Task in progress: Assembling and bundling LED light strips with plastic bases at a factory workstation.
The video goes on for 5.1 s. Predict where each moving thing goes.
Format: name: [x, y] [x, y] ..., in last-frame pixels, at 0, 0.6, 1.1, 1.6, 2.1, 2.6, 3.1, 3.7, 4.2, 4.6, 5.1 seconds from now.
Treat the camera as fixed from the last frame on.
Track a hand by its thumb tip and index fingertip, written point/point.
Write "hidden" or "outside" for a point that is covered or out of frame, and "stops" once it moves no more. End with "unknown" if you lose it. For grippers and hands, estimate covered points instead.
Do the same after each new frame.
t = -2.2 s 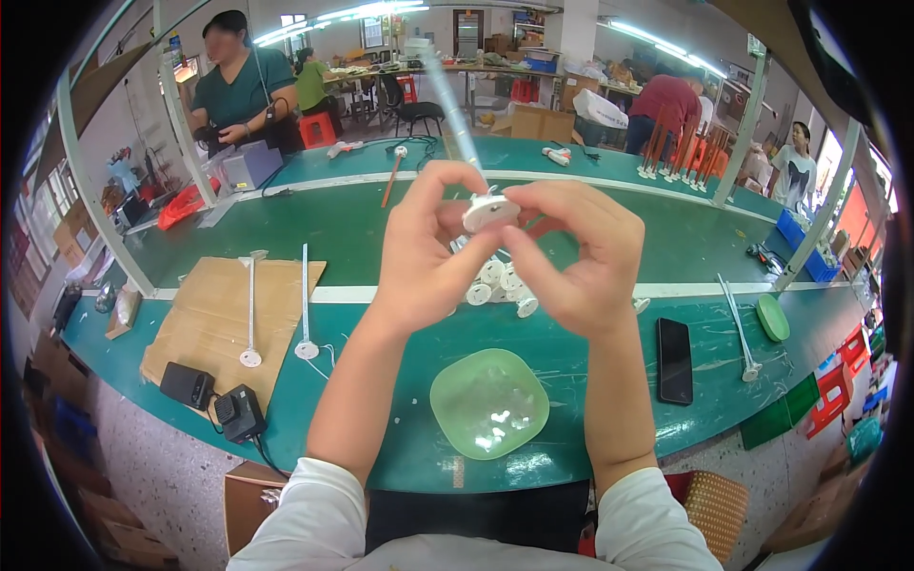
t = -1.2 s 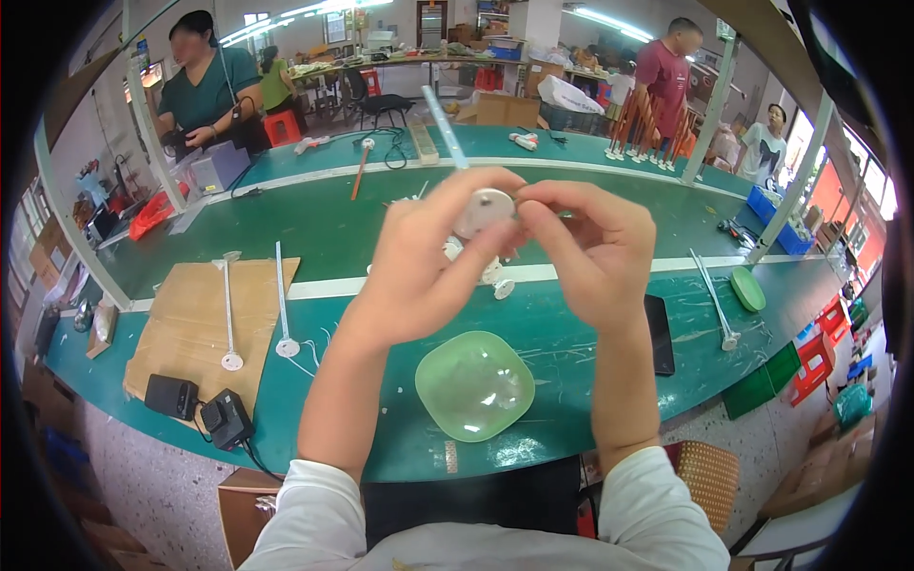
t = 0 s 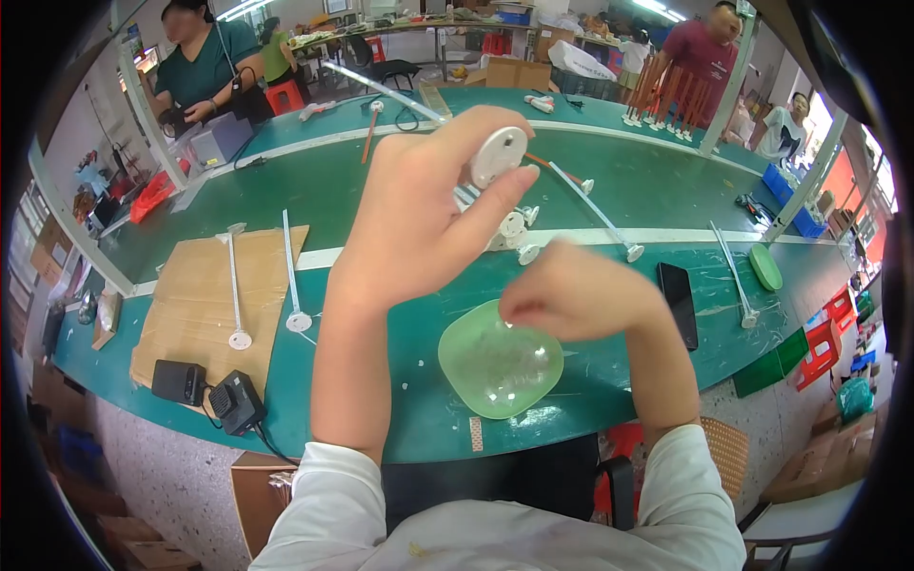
LED strip with round white base: [421, 110] [490, 145] [481, 143] [452, 147] [460, 145] [420, 124] [396, 148] [385, 160] [211, 142] [160, 254] [250, 269]
left hand: [519, 175]/[521, 137] [542, 179]/[533, 122] [546, 178]/[521, 114] [516, 172]/[489, 113] [508, 189]/[500, 118] [536, 169]/[545, 93] [541, 186]/[544, 103] [507, 181]/[503, 109] [275, 209]/[298, 206] [200, 297]/[204, 302] [271, 301]/[264, 304]
right hand: [523, 321]/[512, 315] [588, 168]/[589, 129] [574, 149]/[572, 132] [558, 176]/[560, 162] [549, 192]/[552, 181] [568, 170]/[579, 158] [579, 169]/[589, 157] [552, 189]/[564, 171] [556, 290]/[560, 268] [620, 339]/[623, 331] [620, 347]/[623, 341]

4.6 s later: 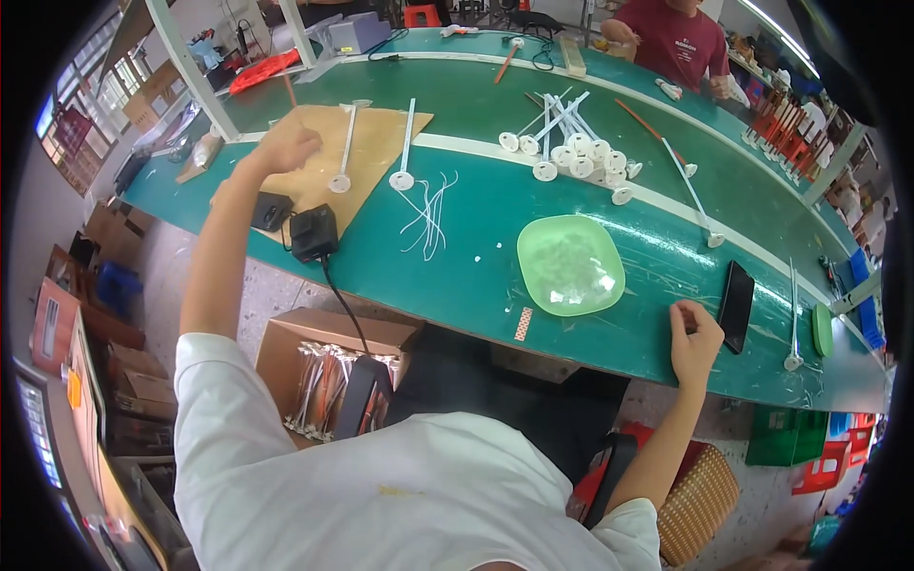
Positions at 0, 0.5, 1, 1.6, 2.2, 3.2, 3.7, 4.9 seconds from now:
LED strip with round white base: [291, 97] [372, 133] [393, 131] stops
LED strip with round white base: [690, 188] [690, 188] [690, 188] [695, 189] [632, 46] [597, 66] [571, 57] [568, 63]
left hand: [316, 142]/[316, 150] [381, 166]/[372, 168] [545, 176]/[523, 177] [535, 174]/[522, 186] [662, 169]/[668, 85] [627, 154]/[645, 121] [600, 142]/[610, 123] [591, 140]/[596, 127]
right hand: [677, 310]/[681, 304] [674, 316]/[679, 312] [675, 316]/[681, 311] [710, 249]/[714, 232] [661, 113]/[657, 87] [638, 148]/[642, 129] [579, 294]/[579, 285] [578, 291]/[587, 284]

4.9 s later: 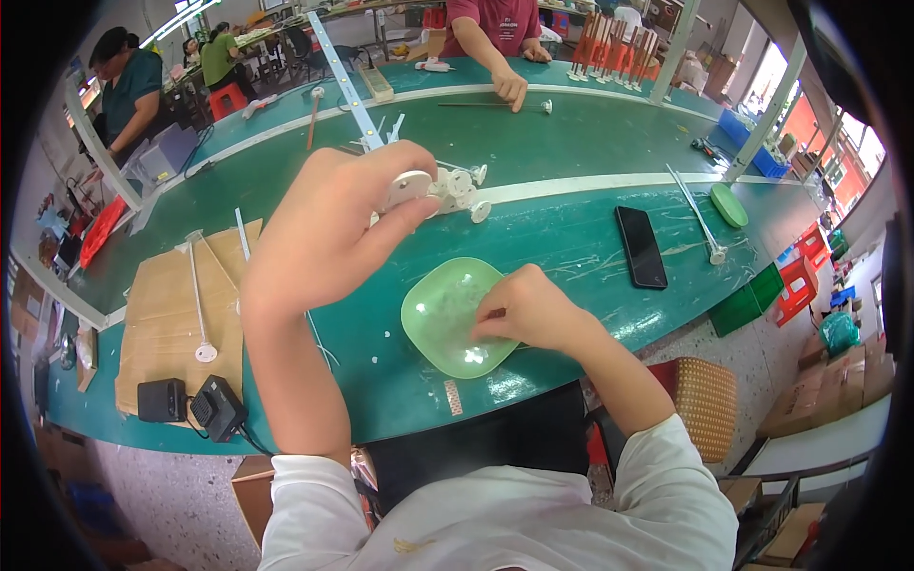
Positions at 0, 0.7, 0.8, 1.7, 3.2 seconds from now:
LED strip with round white base: [360, 114] [360, 113] [363, 112] [273, 172] [284, 144]
left hand: [420, 201]/[420, 181] [418, 206]/[417, 184] [417, 205]/[417, 185] [384, 123]/[347, 108] [379, 86]/[398, 40]
right hand: [481, 333]/[486, 321] [486, 327]/[473, 321] [485, 329]/[476, 325] [415, 131]/[409, 120] [456, 122]/[461, 110]

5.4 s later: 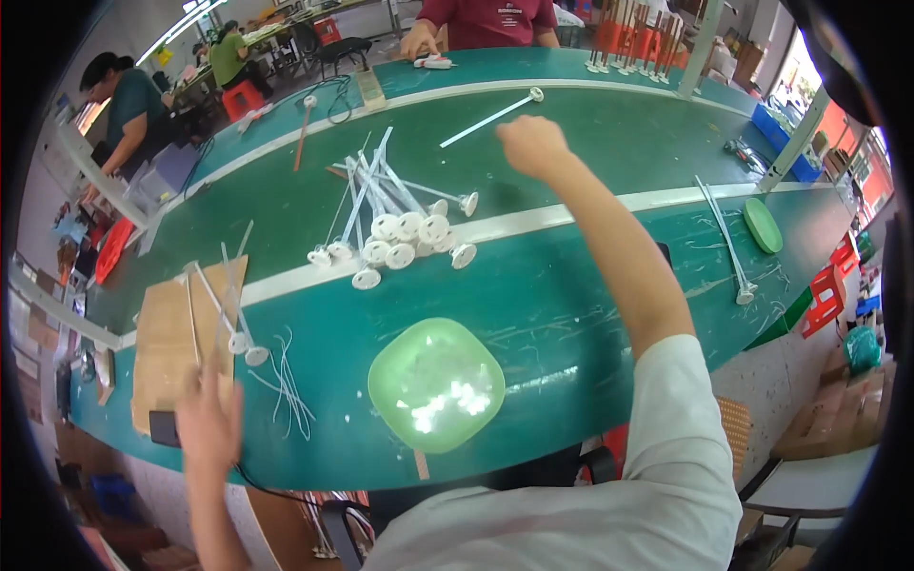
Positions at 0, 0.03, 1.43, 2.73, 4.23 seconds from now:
orange-backed LED strip with round white base: [493, 118] [493, 118] [473, 93] [460, 380] [547, 451]
left hand: [238, 394]/[217, 357] [248, 411]/[221, 375] [316, 457]/[306, 456] [410, 504]/[389, 459] [465, 524]/[498, 504]
right hand: [511, 142]/[514, 144] [502, 145]/[505, 148] [477, 81]/[477, 74] [412, 500]/[400, 490] [520, 494]/[519, 493]

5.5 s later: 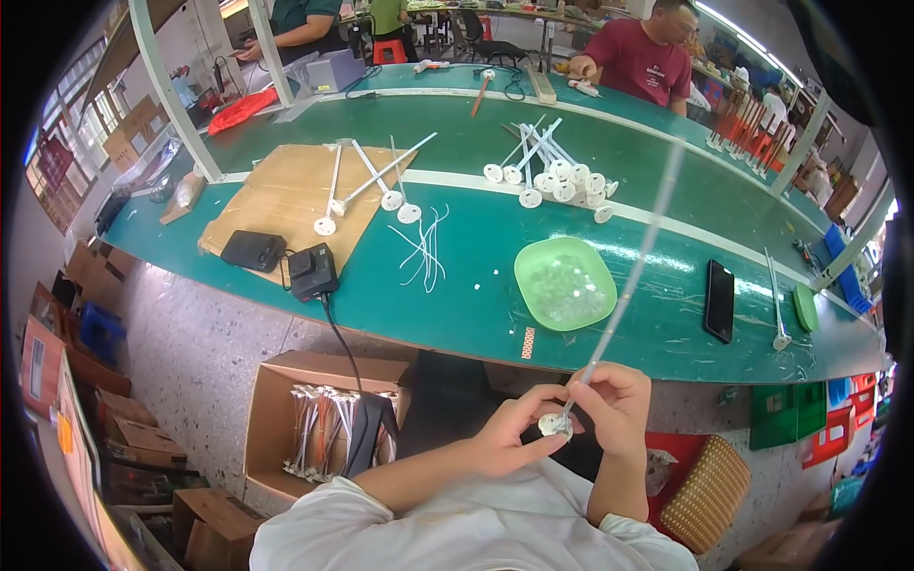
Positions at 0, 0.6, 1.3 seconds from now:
orange-backed LED strip with round white base: [628, 285] [435, 197] [435, 190]
left hand: [563, 432]/[577, 407] [446, 317]/[433, 296] [430, 311]/[409, 289]
right hand: [569, 387]/[571, 388] [583, 349]/[587, 341] [552, 131]/[555, 125]

